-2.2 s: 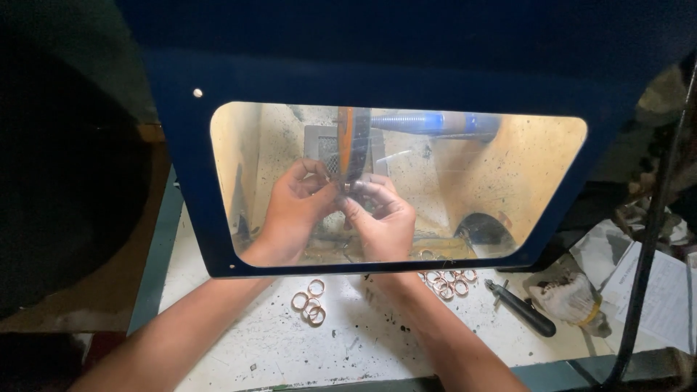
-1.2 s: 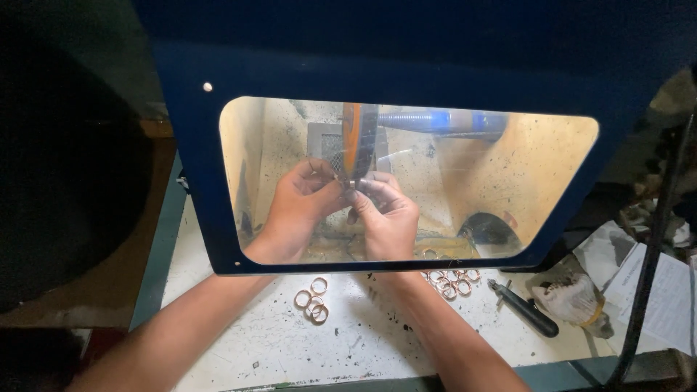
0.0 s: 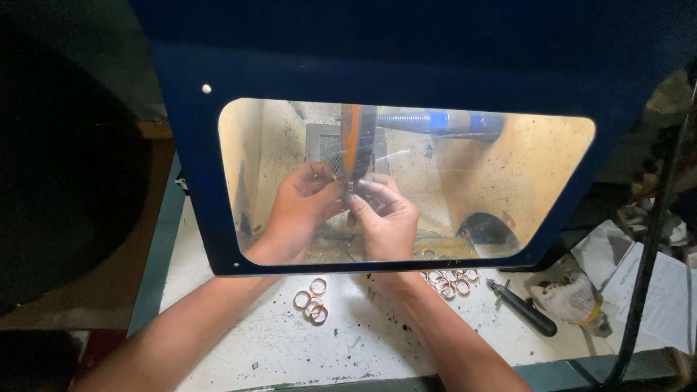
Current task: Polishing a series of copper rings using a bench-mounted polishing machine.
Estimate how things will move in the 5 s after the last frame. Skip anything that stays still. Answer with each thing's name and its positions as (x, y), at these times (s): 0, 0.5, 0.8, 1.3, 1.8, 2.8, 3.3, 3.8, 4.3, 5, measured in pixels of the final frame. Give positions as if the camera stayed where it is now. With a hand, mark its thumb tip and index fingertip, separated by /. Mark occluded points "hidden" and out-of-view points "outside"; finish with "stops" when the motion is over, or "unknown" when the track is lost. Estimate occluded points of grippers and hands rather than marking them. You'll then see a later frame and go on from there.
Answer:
left hand: (347, 184)/(343, 178) (346, 183)/(341, 177) (347, 183)/(341, 176) (351, 184)/(346, 176) (338, 196)/(324, 186) (344, 199)/(324, 170) (341, 180)/(318, 161) (348, 183)/(325, 164) stops

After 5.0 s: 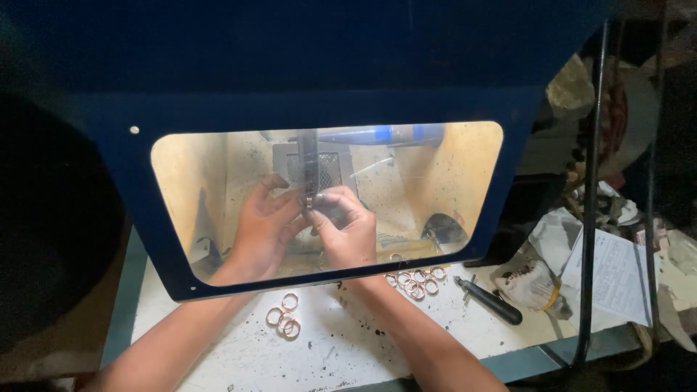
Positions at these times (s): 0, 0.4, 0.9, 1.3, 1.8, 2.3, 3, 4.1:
copper ring: (309, 201) (310, 201) (310, 201) (303, 201) (301, 217) (302, 212) (310, 202) (312, 200)
left hand: (308, 197)/(288, 182) (307, 200)/(291, 184) (304, 200)/(294, 183) (293, 200)/(276, 189) (297, 220)/(277, 220) (300, 220)/(276, 210) (304, 202)/(289, 182) (306, 202)/(294, 184)

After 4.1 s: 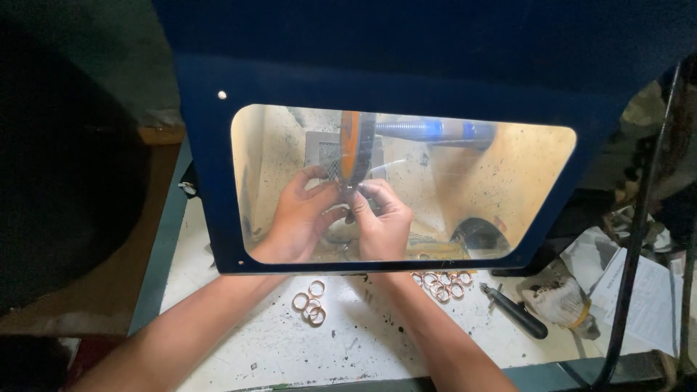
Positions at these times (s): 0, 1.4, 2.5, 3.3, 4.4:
left hand: (348, 190)/(335, 172) (348, 190)/(342, 191) (347, 182)/(342, 177) (348, 188)/(343, 190) (341, 189)/(337, 183)

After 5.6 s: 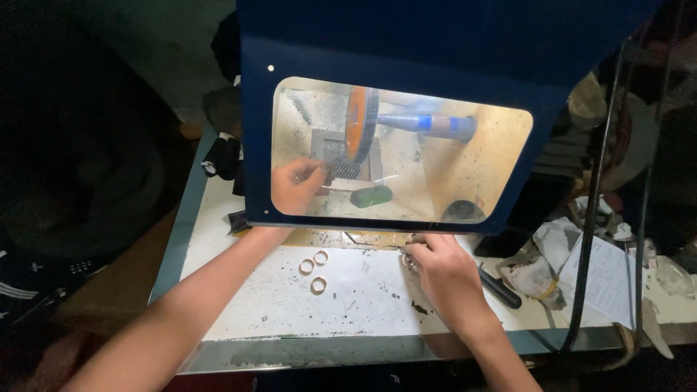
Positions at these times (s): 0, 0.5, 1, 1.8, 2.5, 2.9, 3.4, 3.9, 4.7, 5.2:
small bunch of copper rings: (315, 270) (313, 274) (343, 258) (340, 254) (350, 244) (358, 239) (366, 239) (368, 227) (349, 169) (345, 167)
left hand: (329, 166)/(333, 169) (331, 169)/(332, 171) (330, 175)/(336, 169) (352, 192)/(346, 190) (353, 196)/(348, 192) (334, 292)/(330, 293) (308, 285)/(318, 273) (350, 192)/(339, 185) (355, 169)/(341, 160) (342, 167)/(341, 157)
right hand: (417, 258)/(408, 252) (313, 297)/(313, 274) (348, 268)/(343, 267) (345, 266)/(344, 261) (355, 255)/(349, 256) (370, 246)/(362, 243) (372, 244)/(368, 241) (373, 234)/(369, 223) (347, 171)/(351, 164) (345, 165)/(349, 165)

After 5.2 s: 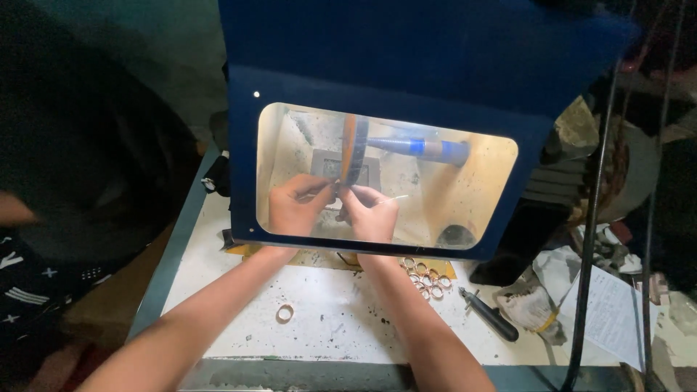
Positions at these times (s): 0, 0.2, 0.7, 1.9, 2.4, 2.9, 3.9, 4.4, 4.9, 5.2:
left hand: (332, 187)/(331, 177) (330, 189)/(334, 181) (340, 202)/(336, 185) (337, 203)/(334, 191) (343, 198)/(340, 189) (340, 187)/(338, 180) (345, 193)/(349, 191) (341, 191)/(345, 190) (337, 192)/(339, 186) (338, 187)/(334, 180)
right hand: (337, 185)/(342, 185) (338, 192)/(339, 188) (342, 201)/(347, 189) (338, 203)/(342, 191) (344, 201)/(344, 193) (343, 191)/(344, 185) (348, 190)/(343, 194) (343, 190)/(337, 192) stops

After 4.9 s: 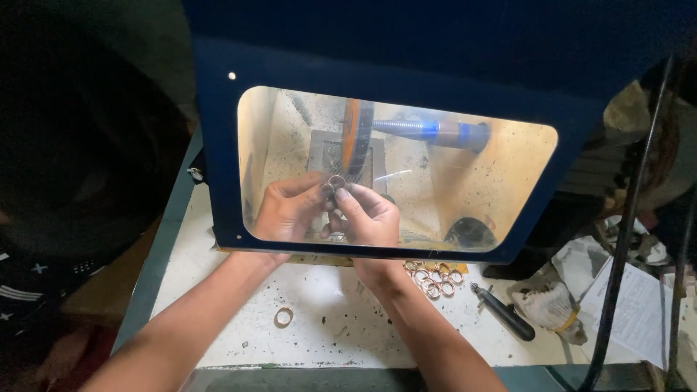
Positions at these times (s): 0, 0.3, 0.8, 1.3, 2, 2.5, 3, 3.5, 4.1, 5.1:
left hand: (337, 185)/(340, 178) (338, 179)/(333, 170) (337, 174)/(330, 164) (338, 184)/(335, 177) (330, 178)/(329, 175) (347, 178)/(341, 168) (344, 176)/(341, 165) (335, 180)/(333, 167) stops
right hand: (337, 189)/(330, 182) (341, 186)/(333, 179) (334, 174)/(332, 170) (333, 190)/(338, 189) (333, 189)/(335, 179) (345, 182)/(344, 178) (341, 179)/(338, 174) (339, 185)/(333, 181) (344, 184)/(345, 175) (345, 180)/(350, 174)

